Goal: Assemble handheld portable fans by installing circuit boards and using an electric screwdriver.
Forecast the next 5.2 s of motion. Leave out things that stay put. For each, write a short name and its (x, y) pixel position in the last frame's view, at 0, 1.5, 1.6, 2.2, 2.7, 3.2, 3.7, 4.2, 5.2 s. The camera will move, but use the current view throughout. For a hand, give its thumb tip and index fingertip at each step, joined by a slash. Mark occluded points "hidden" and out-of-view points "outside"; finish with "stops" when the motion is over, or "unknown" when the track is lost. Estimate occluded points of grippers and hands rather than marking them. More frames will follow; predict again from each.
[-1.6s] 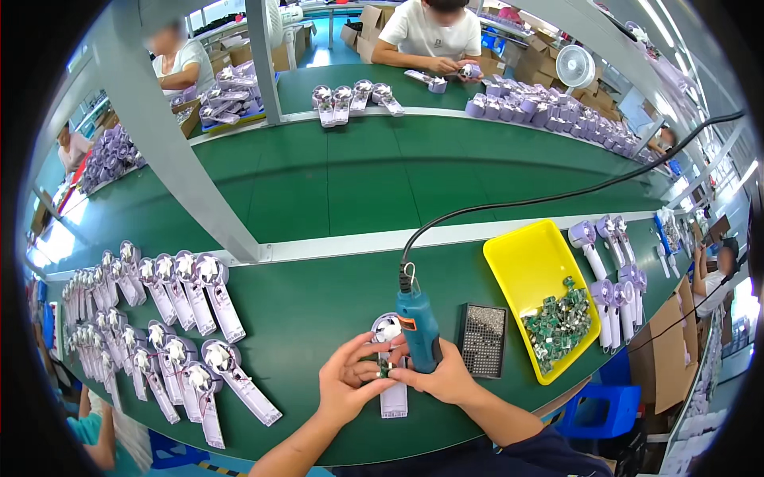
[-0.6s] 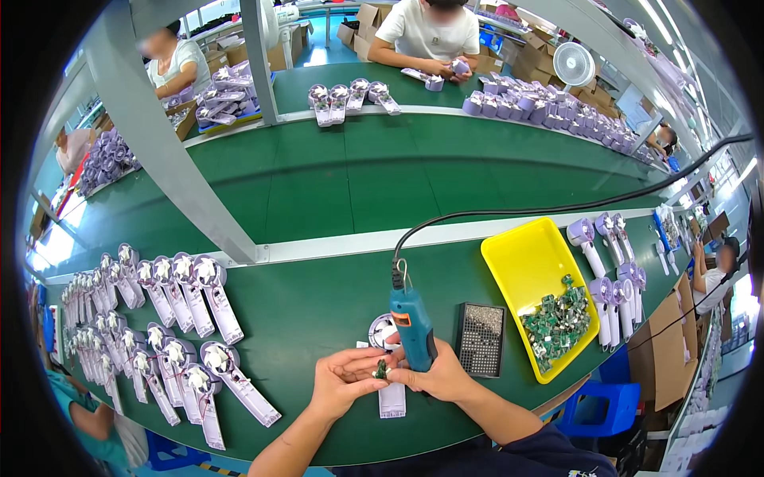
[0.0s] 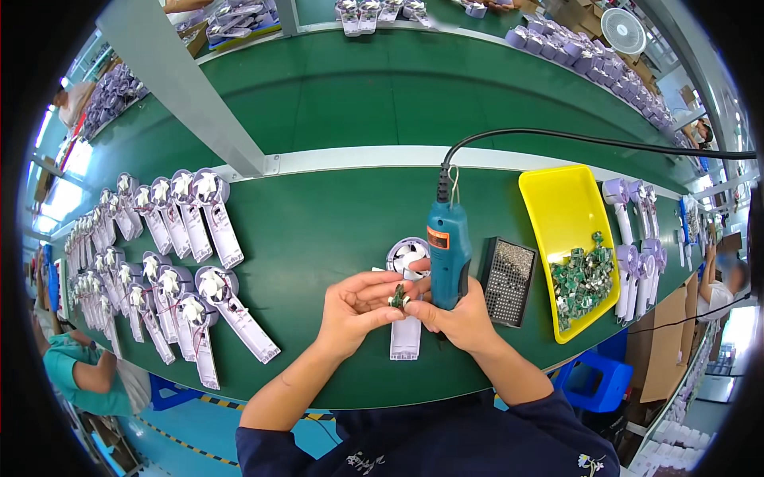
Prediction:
teal electric screwdriver: (448, 254) (477, 255) (468, 253) (464, 256) (453, 264) (454, 268) (454, 279) (444, 273) (445, 267)
small green circuit board: (399, 298) (425, 290) (419, 289) (415, 292) (409, 298) stops
left hand: (397, 312)/(396, 273) (390, 276)/(386, 269) (391, 277)/(387, 272) (399, 287)/(391, 282) (395, 291)/(387, 286) (399, 301)/(393, 292) (401, 305)/(393, 295) (398, 302)/(390, 295) (394, 297)/(389, 292)
right hand: (409, 306)/(412, 266) (440, 290)/(441, 282) (434, 289)/(435, 279) (427, 290)/(436, 282) (416, 303)/(430, 294) (417, 302)/(430, 291) (417, 308)/(429, 301) (414, 306)/(424, 295) (414, 300)/(427, 286)

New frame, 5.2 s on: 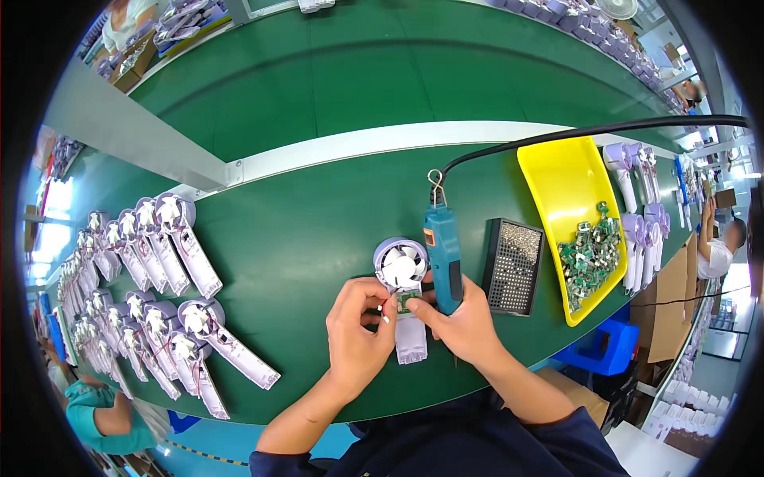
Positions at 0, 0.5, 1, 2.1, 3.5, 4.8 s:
teal electric screwdriver: (443, 259) (444, 253) (438, 249) (632, 272) (637, 285) (563, 210)
lilac handheld fan shell: (406, 295) (406, 294) (403, 292) (461, 265) (463, 267) (456, 261)
small green circuit board: (407, 302) (406, 300) (402, 299) (464, 271) (466, 273) (460, 269)
left hand: (391, 300)/(384, 296) (393, 304)/(402, 292) (403, 311)/(403, 286) (460, 285)/(463, 259) (460, 285)/(464, 261) (459, 285)/(457, 258)
right hand: (413, 301)/(425, 282) (410, 301)/(424, 286) (408, 296)/(421, 283) (632, 315)/(587, 251) (644, 330)/(604, 261) (551, 239)/(518, 216)

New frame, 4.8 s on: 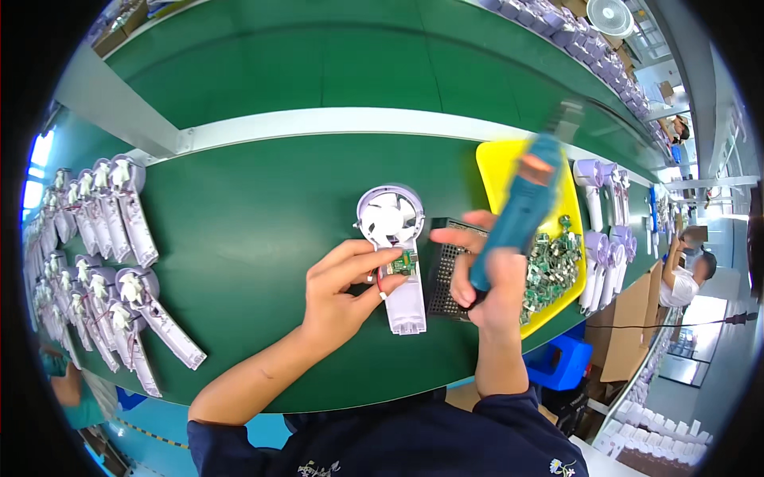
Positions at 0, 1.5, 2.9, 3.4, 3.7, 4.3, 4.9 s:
teal electric screwdriver: (522, 212) (486, 199) (549, 218) (572, 233) (615, 235) (559, 193) (555, 228)
lilac handheld fan shell: (398, 254) (425, 228) hidden hidden hidden hidden hidden
small green circuit board: (400, 264) (427, 235) hidden hidden hidden hidden hidden
lilac handheld fan shell: (156, 315) (156, 315) (156, 315) (175, 289) (211, 295) (336, 309) (345, 321)
left hand: (399, 281)/(397, 251) (413, 248)/(426, 218) (170, 335)/(122, 325) (176, 288)/(169, 278) (196, 300)/(196, 298) (334, 314)/(335, 310) (349, 338)/(353, 337)
right hand: (503, 241)/(470, 214) (452, 245)/(447, 227) (531, 231)/(518, 210) (546, 254)/(541, 232) (592, 251)/(597, 244) (560, 219)/(568, 199) (532, 267)/(530, 254)

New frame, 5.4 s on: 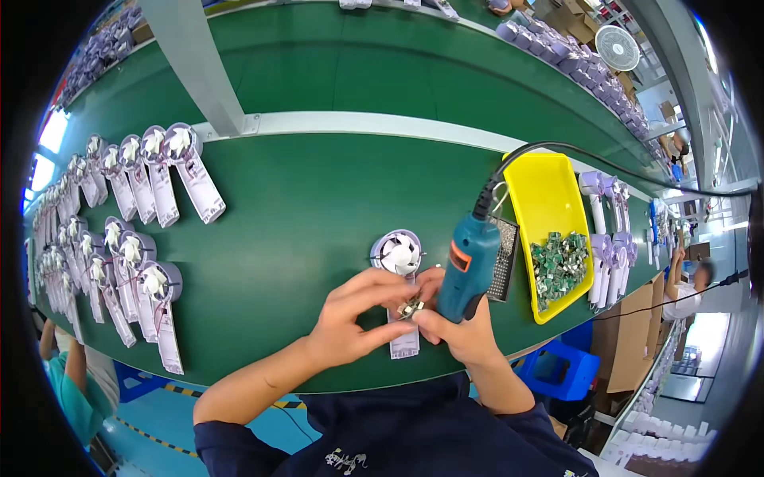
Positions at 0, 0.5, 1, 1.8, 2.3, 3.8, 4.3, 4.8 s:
teal electric screwdriver: (469, 268) (475, 280) (472, 279) (486, 279) (476, 264) (443, 260) (436, 263) (434, 265)
small green circuit board: (411, 308) (418, 318) (420, 321) (428, 319) (425, 301) (396, 298) stops
left hand: (406, 325)/(413, 288) (409, 330)/(425, 301) (408, 337)/(426, 305) (420, 339)/(425, 302) (389, 281)/(392, 269) (380, 292)/(383, 279) (380, 296)/(381, 286) (380, 295)/(382, 286)
right hand: (416, 312)/(420, 296) (420, 328)/(426, 308) (422, 330)/(424, 317) (437, 322)/(447, 301) (440, 301)/(440, 291) (407, 295)/(418, 283) (400, 300)/(412, 290) (400, 301)/(408, 294)

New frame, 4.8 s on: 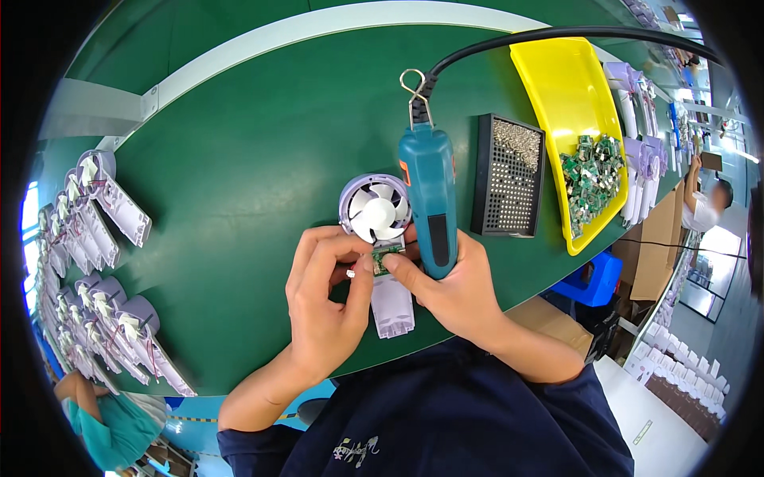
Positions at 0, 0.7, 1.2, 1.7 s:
left hand: (365, 258)/(364, 247) (364, 256)/(363, 245) (374, 270)/(371, 247) (378, 271)/(373, 248)

